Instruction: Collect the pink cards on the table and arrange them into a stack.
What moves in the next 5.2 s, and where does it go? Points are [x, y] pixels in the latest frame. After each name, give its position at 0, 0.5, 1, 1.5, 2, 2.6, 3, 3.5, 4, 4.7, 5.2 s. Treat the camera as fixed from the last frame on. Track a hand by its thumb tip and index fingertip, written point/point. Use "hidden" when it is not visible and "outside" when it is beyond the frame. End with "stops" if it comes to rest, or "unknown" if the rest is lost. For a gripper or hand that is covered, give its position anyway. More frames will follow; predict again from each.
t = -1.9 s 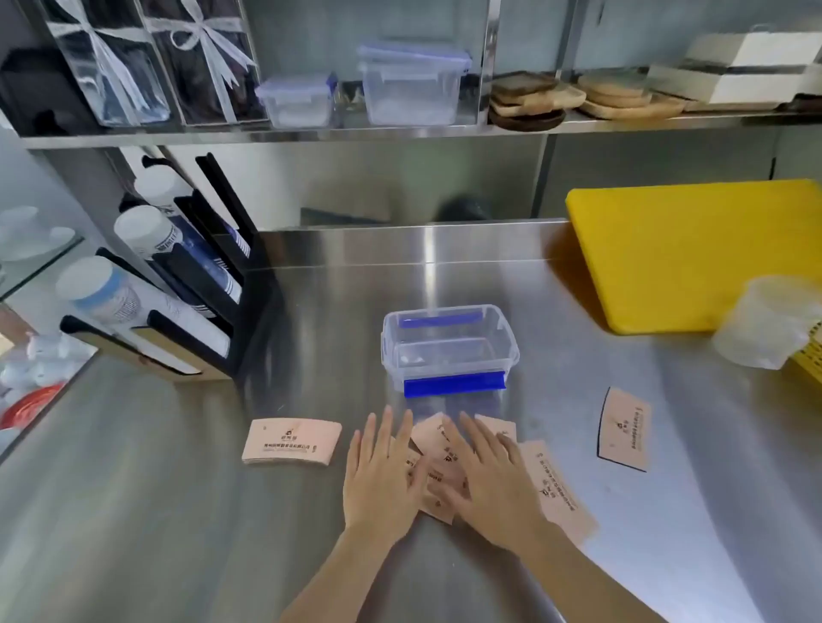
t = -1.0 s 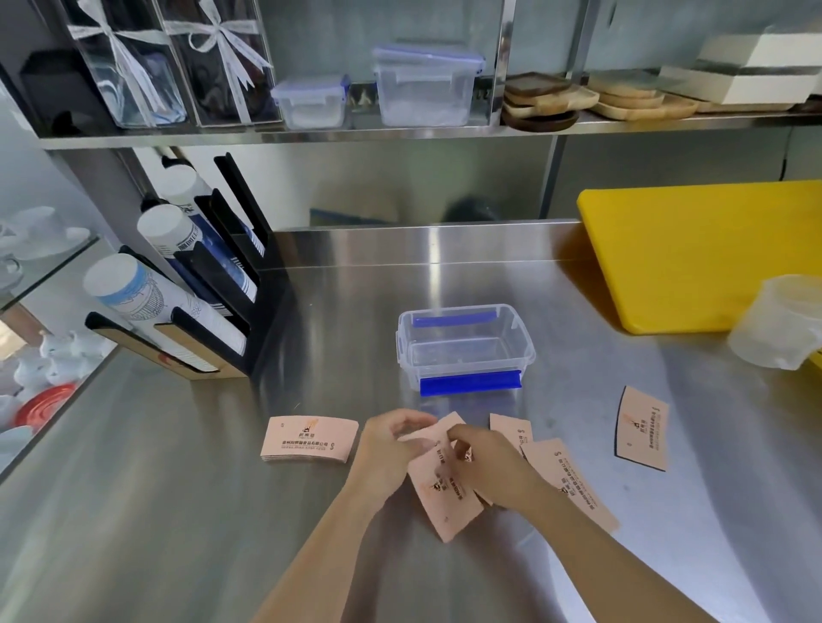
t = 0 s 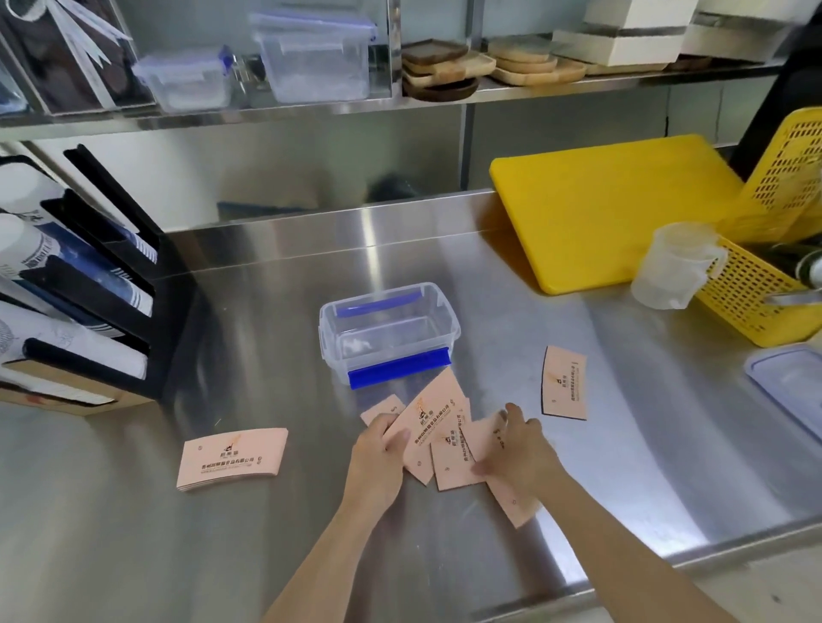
pink card bunch: [428, 411] [434, 413] [443, 412] [439, 428] [408, 413] [381, 423] [408, 423] [349, 414] [336, 416] [360, 407] [412, 414]
pink printed card: [396, 430] [396, 430] [396, 430] [396, 430] [396, 430] [396, 430] [396, 430] [396, 430] [389, 417] [379, 406] hidden
pink printed card: [453, 453] [453, 453] [453, 453] [453, 453] [463, 433] [445, 390] hidden hidden hidden hidden hidden
pink printed card: [501, 473] [488, 429] [452, 420] hidden hidden hidden hidden hidden hidden hidden hidden
left hand: [402, 431]/[413, 428] [407, 433]/[423, 428] [425, 427]/[426, 428] [419, 436]/[420, 430] [381, 429]/[383, 433] [366, 435]/[367, 435] [383, 450]/[382, 440] [319, 440]/[322, 439] [312, 437]/[312, 436] [339, 439]/[343, 432] [372, 431]/[382, 420]
right hand: [471, 466]/[500, 420] [499, 405]/[498, 386] [476, 424]/[496, 420] [471, 420]/[460, 406] [452, 442]/[459, 393] [461, 402]/[477, 394] [429, 413]/[428, 390] [397, 426]/[393, 392] [393, 446]/[402, 385] [425, 402]/[431, 386] [439, 403]/[448, 385]

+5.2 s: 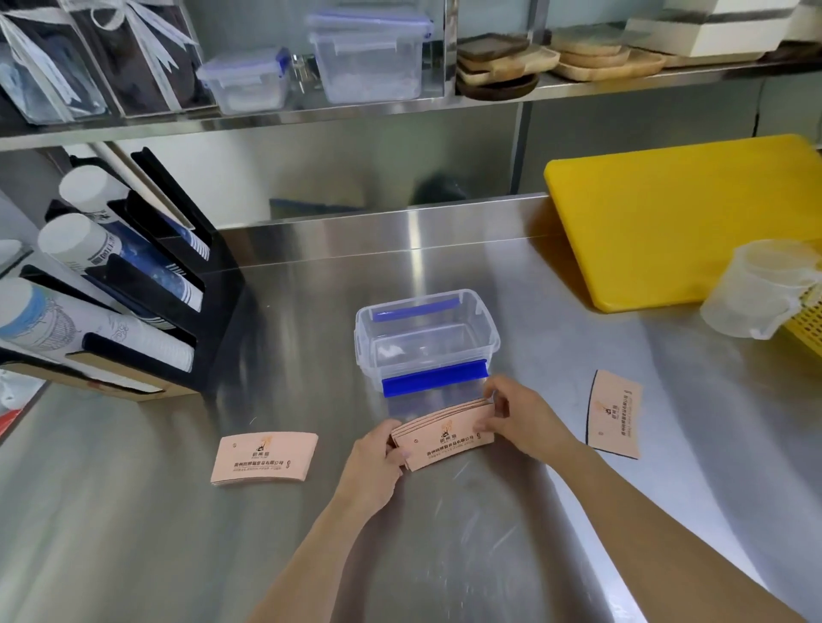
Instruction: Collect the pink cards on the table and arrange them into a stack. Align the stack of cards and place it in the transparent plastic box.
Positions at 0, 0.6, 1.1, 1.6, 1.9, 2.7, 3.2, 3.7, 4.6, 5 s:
pink card bunch: [443, 434] [470, 416] [468, 416] [464, 406] [475, 420] [449, 422] [427, 416] [301, 430] [270, 447] [272, 448]
pink printed card: [615, 414] [621, 406] [577, 427] [508, 421] [487, 427] hidden hidden hidden hidden hidden
small stack of pink cards: [265, 457] [265, 457] [265, 457] [265, 457] [265, 457] [265, 457] [265, 457] [265, 457] [265, 457] [264, 475]
left hand: [401, 447]/[412, 435] [427, 431]/[433, 422] [428, 429]/[434, 420] [435, 422]/[443, 416] [438, 432]/[453, 424] [424, 429]/[422, 422] [391, 429]/[388, 414] [258, 438]/[253, 437] [227, 442]/[217, 457] [260, 437]/[233, 457]
right hand: [473, 424]/[483, 407] [581, 421]/[589, 414] [584, 441]/[566, 403] [526, 411]/[520, 385] [501, 413]/[506, 381] [494, 418]/[487, 409] [470, 412]/[470, 411] [339, 425]/[354, 434] [301, 444]/[322, 449] [298, 448]/[316, 455]

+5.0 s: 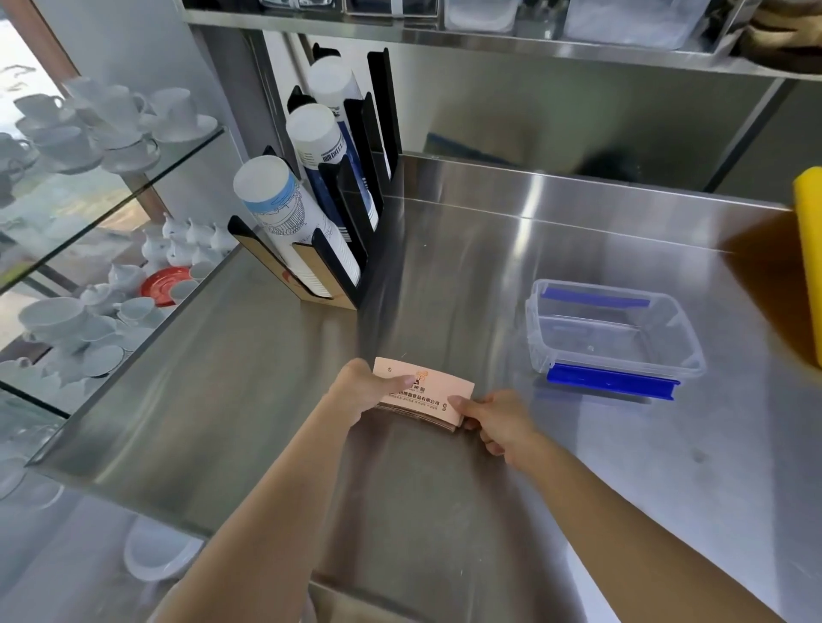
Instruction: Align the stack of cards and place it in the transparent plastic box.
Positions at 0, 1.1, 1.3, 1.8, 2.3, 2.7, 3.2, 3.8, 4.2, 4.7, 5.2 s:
pink card bunch: [423, 389] [454, 415] [452, 418] [462, 424] [454, 428] [456, 429] [463, 430] [560, 353] [625, 306] [606, 324] [601, 335]
left hand: [417, 375]/[380, 383] [416, 381]/[428, 402] [409, 383]/[424, 404] [424, 392]/[436, 392] [448, 453]/[421, 400] [427, 447]/[422, 412] [430, 452]/[431, 411] [505, 357]/[486, 360] [577, 301]/[566, 314] [571, 315]/[566, 318] [564, 334]/[560, 325]
right hand: [448, 399]/[464, 412] [484, 381]/[479, 396] [480, 386]/[475, 385] [498, 391]/[489, 403] [501, 395]/[488, 410] [492, 399]/[482, 410] [504, 448]/[497, 412] [606, 365]/[605, 342] [671, 314]/[671, 307] [656, 339]/[642, 328] [645, 340]/[634, 336]

